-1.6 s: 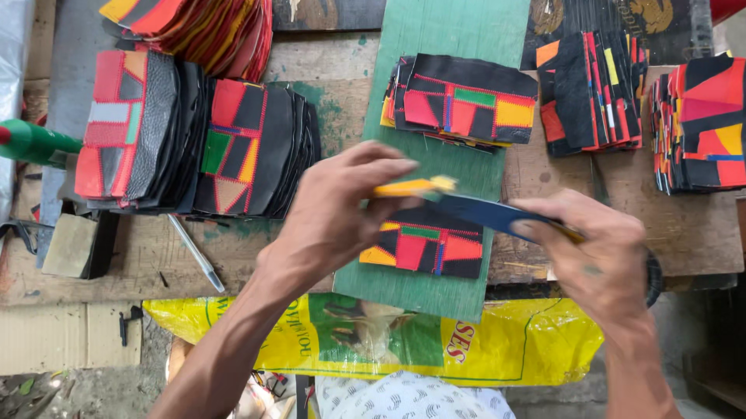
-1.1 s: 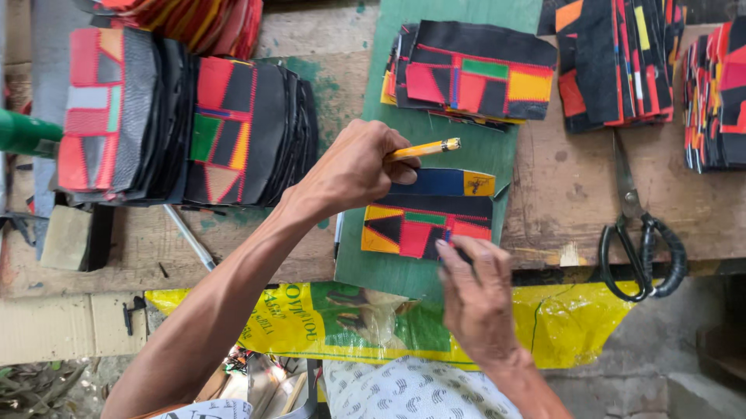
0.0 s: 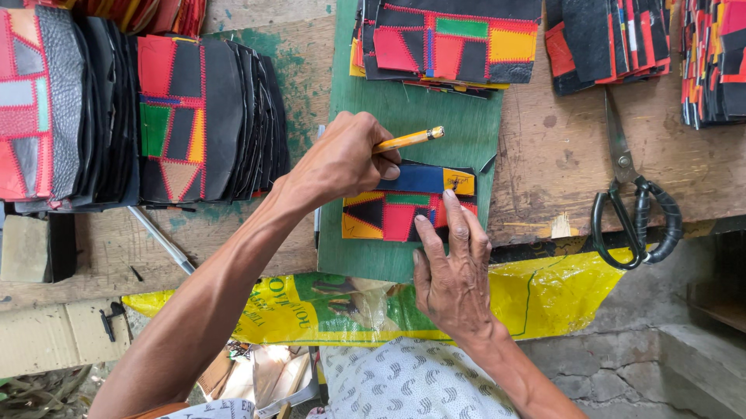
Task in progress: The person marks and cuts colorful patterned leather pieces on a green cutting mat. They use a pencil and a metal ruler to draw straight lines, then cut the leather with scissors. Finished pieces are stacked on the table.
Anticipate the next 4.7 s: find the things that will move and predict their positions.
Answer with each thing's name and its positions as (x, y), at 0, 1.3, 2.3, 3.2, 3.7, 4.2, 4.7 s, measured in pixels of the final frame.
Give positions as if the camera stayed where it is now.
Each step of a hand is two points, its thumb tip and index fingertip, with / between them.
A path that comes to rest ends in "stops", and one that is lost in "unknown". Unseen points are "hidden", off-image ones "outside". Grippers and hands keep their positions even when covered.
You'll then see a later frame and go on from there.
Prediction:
yellow pencil: (403, 141) (399, 149) (411, 161) (513, 148) (530, 159) (509, 130) (502, 136)
blue template strip with yellow end: (422, 179) (418, 182) (416, 180) (392, 179) (393, 178) (383, 174) (379, 177)
left hand: (390, 171)/(393, 155) (371, 174)/(376, 159) (372, 178)/(371, 168) (487, 177)/(487, 168) (490, 169)/(501, 163) (487, 157)/(489, 149) (482, 159)/(484, 153)
right hand: (421, 256)/(421, 218) (420, 256)/(421, 217) (415, 242)/(395, 182) (406, 242)/(399, 202) stops

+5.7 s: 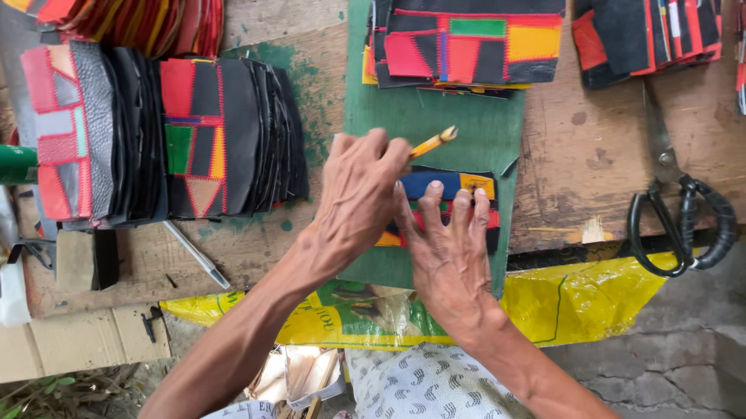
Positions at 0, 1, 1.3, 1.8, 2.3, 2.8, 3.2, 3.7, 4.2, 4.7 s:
yellow pencil: (424, 148) (357, 200) (356, 192) (342, 177) (363, 182) (456, 160) (485, 166) (454, 150) (326, 195) (337, 191)
blue template strip with yellow end: (438, 185) (423, 187) (428, 184) (426, 185) (426, 191) (428, 186) (425, 186) (457, 204) (504, 193) (516, 190)
left hand: (401, 179)/(405, 160) (365, 194)/(362, 182) (365, 189)/(362, 179) (367, 184)/(365, 178) (372, 195)/(376, 184) (460, 192)/(464, 179) (472, 194)/(486, 175) (450, 188)/(456, 168) (357, 193)/(356, 188) (366, 187)/(364, 184)
right hand: (423, 239)/(401, 194) (429, 236)/(397, 185) (429, 237)/(397, 185) (426, 235)/(401, 183) (425, 237)/(401, 184) (409, 244)/(411, 199) (406, 244)/(404, 201) (432, 224)/(423, 186) (513, 191)/(532, 187) (518, 199)/(535, 202)

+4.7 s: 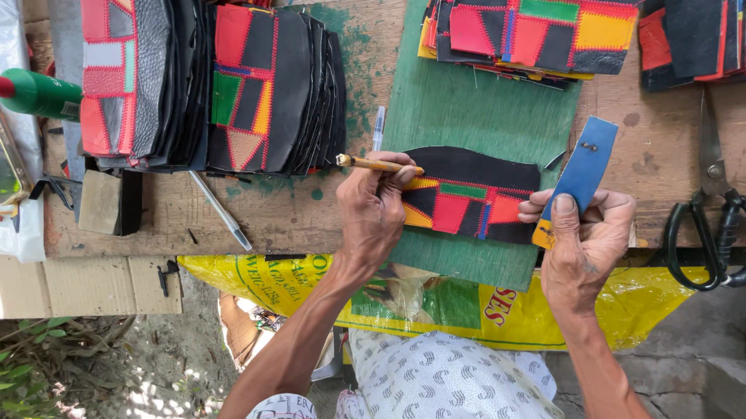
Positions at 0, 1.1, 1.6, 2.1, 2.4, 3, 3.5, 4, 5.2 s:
yellow pencil: (380, 165) (483, 166) (535, 200) (398, 143) (212, 137) (288, 44) (302, 54) (298, 60) (464, 122)
blue template strip with yellow end: (576, 182) (597, 184) (626, 185) (623, 210) (623, 210) (623, 210) (623, 210) (642, 206) (489, 173)
patchwork leather piece with two yellow corner patches: (469, 196) (469, 196) (469, 196) (469, 196) (459, 198) (561, 37) (544, 32) stops
patchwork leather piece with green patch and tan triangle: (260, 92) (260, 92) (260, 92) (260, 92) (260, 92) (260, 92) (260, 92) (252, 116) (468, 213)
left hand: (410, 166)/(408, 161) (506, 180)/(505, 171) (513, 210)/(531, 190) (444, 162)/(449, 150) (270, 157)/(272, 140) (279, 106)/(262, 25) (277, 87)/(271, 0) (264, 60)/(258, 41) (440, 151)/(448, 140)
right hand: (563, 196)/(579, 202) (566, 202)/(583, 204) (606, 201)/(637, 199) (564, 202)/(590, 176) (502, 214)/(535, 179) (617, 30)/outside (561, 87)/outside (617, 222)/(675, 179) (504, 238)/(509, 218)

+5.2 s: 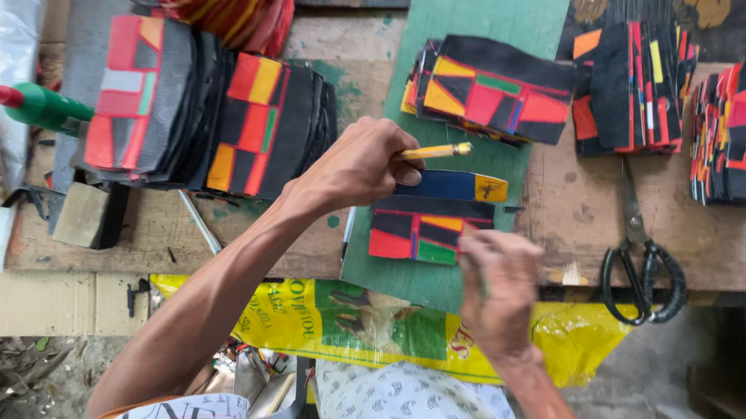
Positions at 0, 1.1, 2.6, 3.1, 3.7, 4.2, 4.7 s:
yellow pencil: (427, 152) (416, 170) (421, 172) (416, 173) (423, 180) (416, 177) (410, 183)
blue template strip with yellow end: (449, 185) (433, 194) (425, 192) (422, 194) (425, 195) (436, 197) (433, 193)
patchwork leather piece with green patch and tan triangle: (430, 230) (416, 225) stops
left hand: (407, 175)/(414, 166) (400, 189)/(397, 180) (394, 190)/(396, 180) (383, 185)/(387, 182) (385, 195)/(388, 183) (386, 198)/(383, 180) (383, 196)/(379, 184)
right hand: (460, 249)/(464, 231) (434, 273)/(429, 232) (431, 268)/(424, 204) (431, 269)/(424, 206) (429, 268)/(418, 205) (422, 264)/(419, 201) (472, 221)/(453, 204)

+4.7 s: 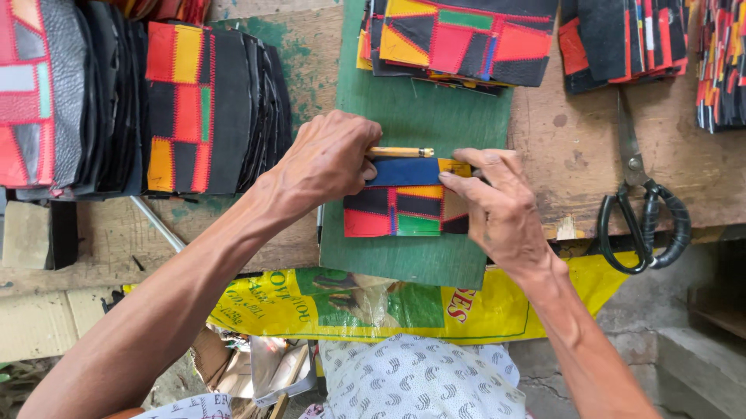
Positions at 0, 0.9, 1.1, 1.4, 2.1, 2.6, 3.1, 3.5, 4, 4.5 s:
yellow pencil: (394, 151) (397, 149) (401, 152) (430, 39) (516, 130) (529, 136) (528, 136) (284, 142) (357, 141) (413, 129)
blue template strip with yellow end: (416, 171) (413, 170) (417, 171) (413, 173) (382, 170) (382, 170) (379, 173) (405, 177) (411, 173) (410, 172)
left hand: (365, 171)/(358, 157) (364, 169)/(360, 158) (364, 168)/(361, 159) (412, 94)/(399, 93) (499, 164)/(479, 156) (491, 156)/(501, 147) (488, 147)/(489, 142) (313, 156)/(314, 152) (365, 162)/(358, 146) (408, 157)/(400, 139)
right hand: (469, 192)/(445, 175) (435, 212)/(418, 173) (431, 213)/(401, 168) (417, 216)/(394, 169) (404, 224)/(402, 186) (400, 227)/(404, 192) (408, 222)/(404, 184) (416, 225)/(374, 177) (414, 225)/(377, 176) (406, 221)/(384, 182)

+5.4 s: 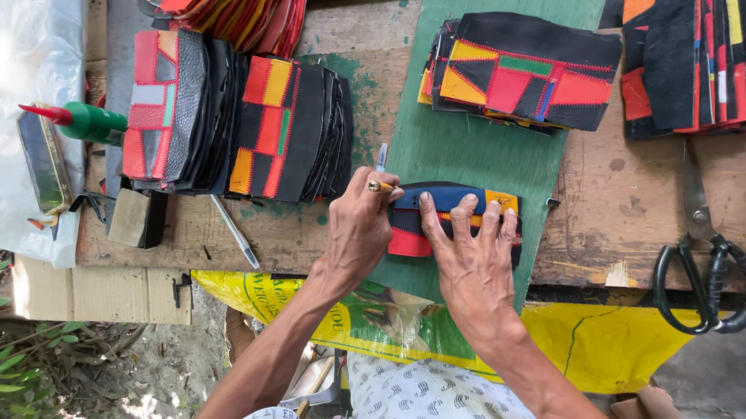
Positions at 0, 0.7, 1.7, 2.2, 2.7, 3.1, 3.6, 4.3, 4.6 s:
yellow pencil: (385, 187) (377, 195) (405, 176) (494, 161) (527, 181) (505, 167) (355, 202) (376, 202) (426, 232)
blue template strip with yellow end: (455, 200) (455, 200) (455, 198) (454, 197) (422, 198) (489, 211) (571, 182) (551, 212) (551, 208)
left hand: (384, 197)/(390, 182) (386, 202)/(386, 193) (412, 197)/(409, 191) (492, 195)/(497, 185) (508, 205)/(519, 192) (485, 202)/(491, 184) (385, 202)/(389, 201) (402, 203)/(398, 198) (415, 221)/(421, 202)
right hand: (456, 247)/(426, 196) (456, 246)/(424, 196) (453, 247)/(425, 198) (437, 252)/(445, 213) (434, 254)/(436, 218) (456, 245)/(449, 225) (546, 215)/(568, 213) (535, 237)/(553, 240) (535, 237)/(554, 240)

